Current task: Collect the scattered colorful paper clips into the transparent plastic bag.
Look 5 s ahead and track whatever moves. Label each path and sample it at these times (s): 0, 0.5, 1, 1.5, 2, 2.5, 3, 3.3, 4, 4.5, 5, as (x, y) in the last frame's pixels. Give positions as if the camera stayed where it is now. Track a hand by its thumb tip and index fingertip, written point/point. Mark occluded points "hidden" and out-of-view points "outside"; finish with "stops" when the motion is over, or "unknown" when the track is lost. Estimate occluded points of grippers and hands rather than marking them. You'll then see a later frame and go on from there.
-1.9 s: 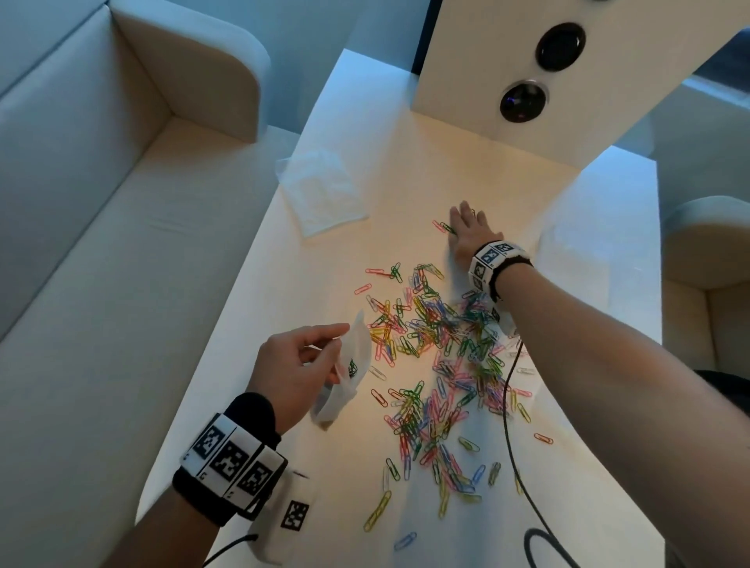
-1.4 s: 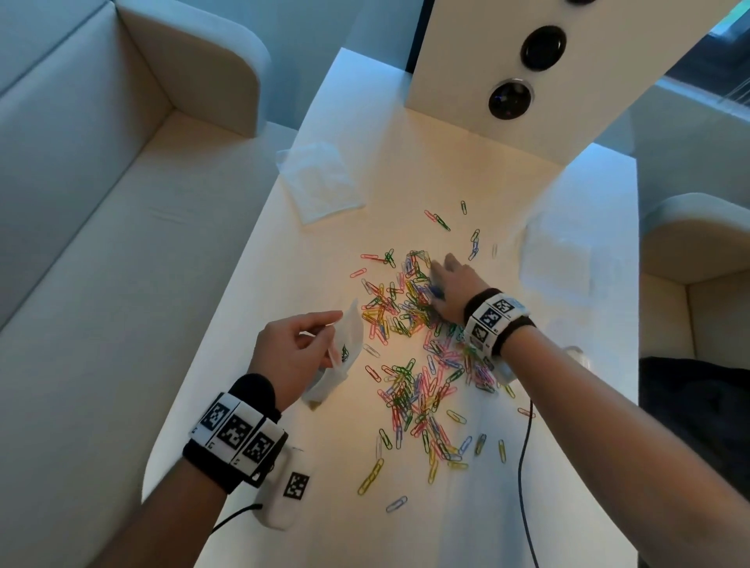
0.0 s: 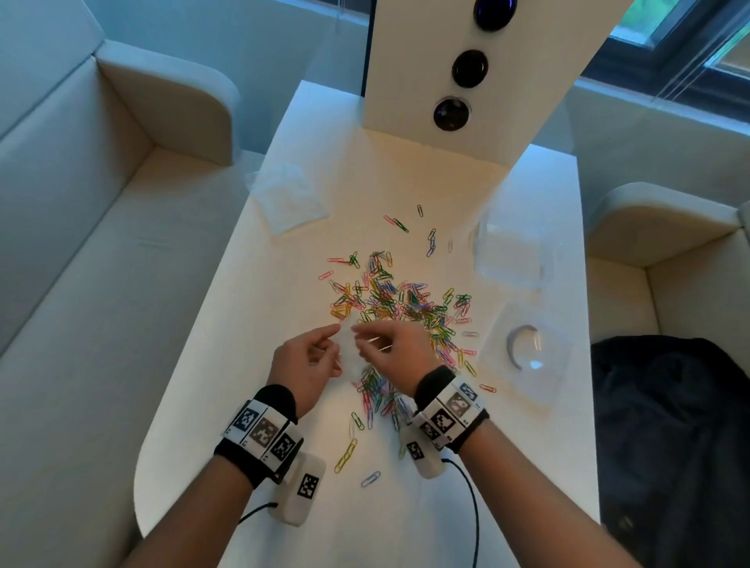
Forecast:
small transparent plastic bag: (348, 349) (303, 394) (316, 401) (358, 395) (353, 404) (304, 404) (290, 408) (299, 406) (363, 409) (339, 410) (333, 417)
left hand: (334, 345)/(337, 324) (301, 386)/(308, 378) (307, 392)/(312, 381) (345, 389)/(350, 376) (346, 396)/(354, 380) (283, 383)/(292, 367) (270, 392)/(279, 376) (286, 390)/(295, 375) (359, 396)/(366, 382) (328, 392)/(334, 377) (319, 405)/(325, 389)
right hand: (360, 341)/(355, 326) (380, 425)/(396, 367) (408, 381)/(401, 379) (387, 397)/(381, 383) (355, 398)/(352, 394) (356, 494)/(340, 460) (362, 428)/(341, 395) (393, 392)/(378, 384) (367, 405)/(364, 397) (393, 417)/(378, 412) (408, 440)/(395, 399)

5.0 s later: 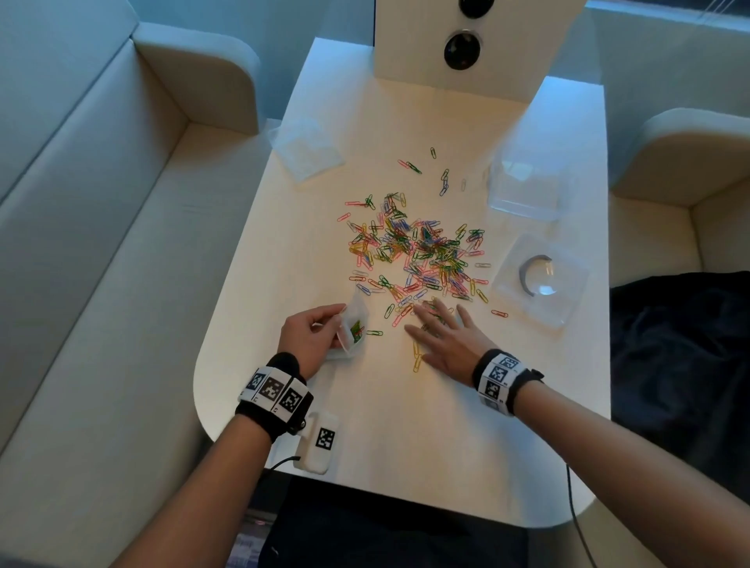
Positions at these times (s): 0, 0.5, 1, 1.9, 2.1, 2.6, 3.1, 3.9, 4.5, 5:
small transparent plastic bag: (350, 329) (363, 333) (372, 327) (359, 328) (356, 324) (349, 326) (360, 314) (327, 326) (322, 320) (354, 308)
left hand: (337, 318)/(343, 306) (352, 322)/(357, 313) (367, 319)/(379, 314) (348, 316)/(357, 307) (343, 315)/(353, 306) (337, 314)/(345, 304) (353, 311)/(361, 302) (309, 312)/(318, 301) (314, 308)/(323, 297) (344, 299)/(354, 291)
right hand: (422, 356)/(409, 322) (444, 318)/(439, 317) (380, 319)/(374, 310) (429, 374)/(473, 321) (400, 341)/(430, 300) (398, 299)/(398, 295) (375, 306)/(376, 300) (362, 284)/(353, 265) (413, 311)/(400, 297) (432, 275)/(432, 267)

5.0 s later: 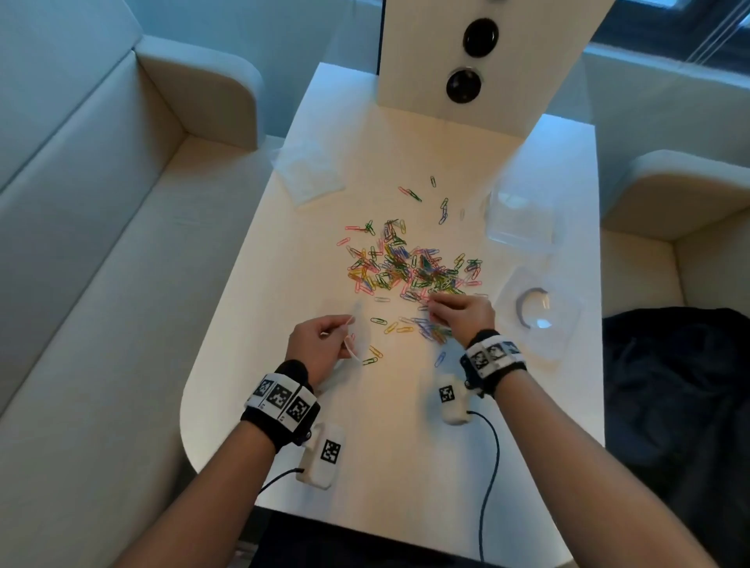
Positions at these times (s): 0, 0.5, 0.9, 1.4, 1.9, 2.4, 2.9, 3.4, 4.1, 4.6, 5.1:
small transparent plastic bag: (354, 338) (384, 341) (367, 351) (316, 353) (324, 353) (360, 350) (372, 345) (359, 358) (364, 355) (366, 355) (351, 363)
left hand: (343, 329)/(354, 321) (373, 337)/(384, 330) (352, 344)/(363, 333) (303, 336)/(311, 324) (320, 338)/(330, 327) (353, 336)/(363, 326) (367, 333)/(375, 321) (346, 340)/(355, 329) (352, 334)/(357, 322) (361, 335)/(368, 334) (347, 341)/(356, 339)
right hand: (432, 306)/(432, 297) (393, 344)/(386, 333) (398, 331)/(388, 328) (388, 364)/(384, 326) (446, 328)/(439, 324) (423, 299)/(422, 289) (389, 334)/(378, 327) (431, 344)/(465, 313) (452, 318)/(453, 313) (374, 343)/(364, 345) (376, 356)/(354, 349)

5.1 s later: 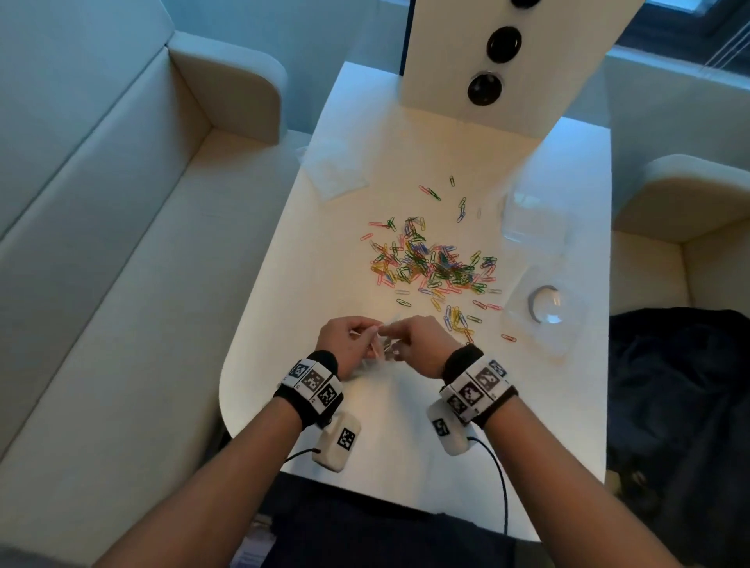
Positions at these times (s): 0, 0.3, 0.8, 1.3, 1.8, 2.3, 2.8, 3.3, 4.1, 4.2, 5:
small transparent plastic bag: (377, 349) (369, 343) (374, 329) (377, 321) (397, 311) (391, 314) (395, 316) (398, 312) (385, 314) (379, 312) (377, 297)
pile of colorful paper clips: (431, 265) (431, 265) (432, 255) (425, 243) stops
left hand: (374, 330)/(382, 328) (360, 325)/(368, 323) (367, 312)/(374, 310) (371, 302)/(376, 299) (395, 303)/(400, 301) (385, 297)/(389, 296) (390, 300)/(395, 298) (394, 301)/(400, 299) (380, 289)/(385, 287) (374, 287)/(377, 285) (366, 281)/(372, 276)
right hand: (401, 344)/(380, 337) (450, 358)/(483, 337) (422, 296)/(437, 271) (439, 291)/(438, 286) (406, 305)/(401, 303) (462, 259)/(480, 239) (458, 285)/(452, 285) (419, 300)/(412, 294) (412, 261)/(411, 263) (441, 227)/(443, 219) (412, 203)/(417, 190)

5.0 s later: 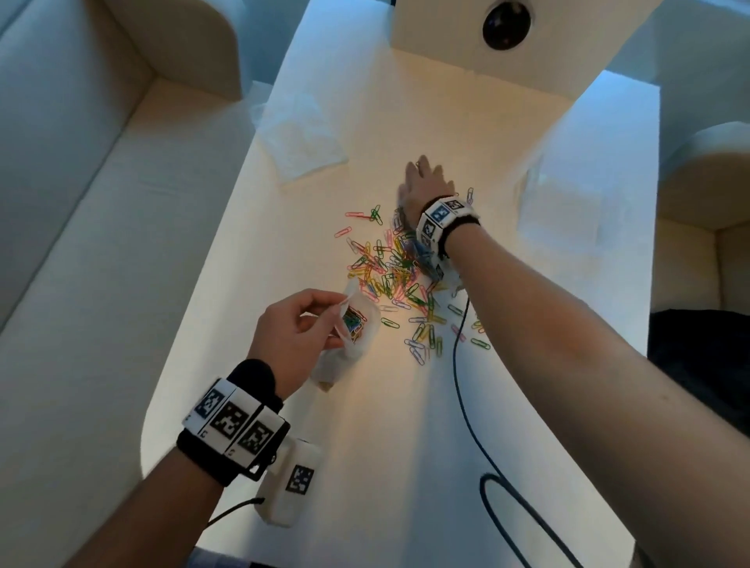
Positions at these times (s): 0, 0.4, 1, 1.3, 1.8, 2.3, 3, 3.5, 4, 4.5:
small transparent plastic bag: (349, 334) (358, 338) (368, 336) (376, 328) (383, 335) (378, 333) (365, 346) (364, 342) (353, 342) (355, 346)
pile of colorful paper clips: (398, 272) (395, 276) (400, 291) (400, 291) (400, 291) (400, 291) (400, 291) (400, 291) (400, 291) (388, 296)
left hand: (335, 310)/(343, 303) (346, 317)/(354, 311) (360, 313)/(369, 307) (365, 313)/(374, 308) (376, 315)/(385, 308) (364, 306)/(373, 300) (353, 316)/(361, 312) (355, 316)/(362, 309) (340, 316)/(348, 309) (338, 319)/(346, 311)
right hand: (403, 186)/(410, 168) (403, 261)/(394, 251) (412, 274)/(405, 262) (395, 309)/(389, 302) (387, 326)/(383, 332) (447, 213)/(451, 218) (454, 257)/(456, 252) (381, 308)/(377, 305) (479, 266)/(492, 251) (426, 281)/(415, 273)

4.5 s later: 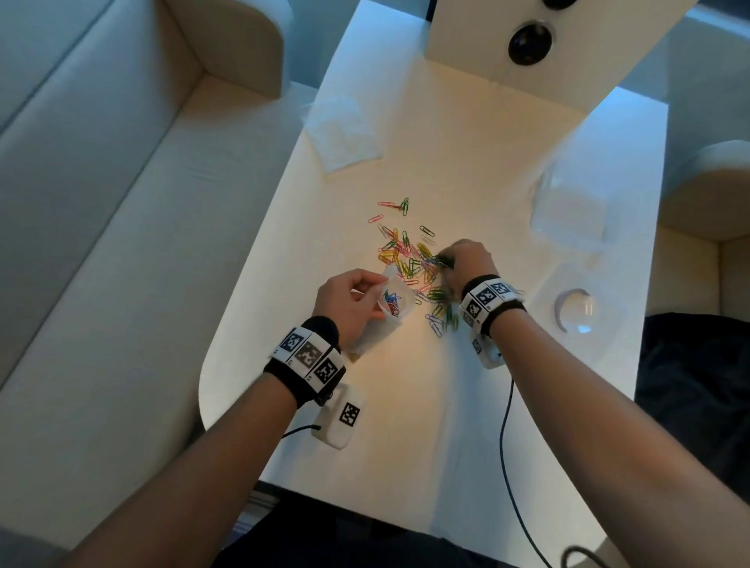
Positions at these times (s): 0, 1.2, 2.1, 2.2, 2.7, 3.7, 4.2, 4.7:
small transparent plastic bag: (388, 309) (370, 311) (362, 325) (362, 324) (381, 316) (347, 318) (355, 318) (378, 326)
pile of colorful paper clips: (421, 267) (411, 272) (435, 269) (429, 276) (452, 272) (426, 284) (432, 287) (432, 287)
left hand: (376, 286)/(382, 280) (358, 288)/(366, 285) (353, 301)/(358, 303) (354, 302)/(359, 303) (373, 295)/(376, 295) (336, 293)/(340, 292) (346, 293)/(349, 292) (379, 295)/(384, 295)
right hand: (447, 264)/(437, 258) (406, 244)/(398, 237) (415, 284)/(401, 265) (416, 277)/(407, 268) (425, 286)/(420, 276) (429, 271)/(445, 249) (452, 277)/(456, 273) (393, 305)/(395, 297)

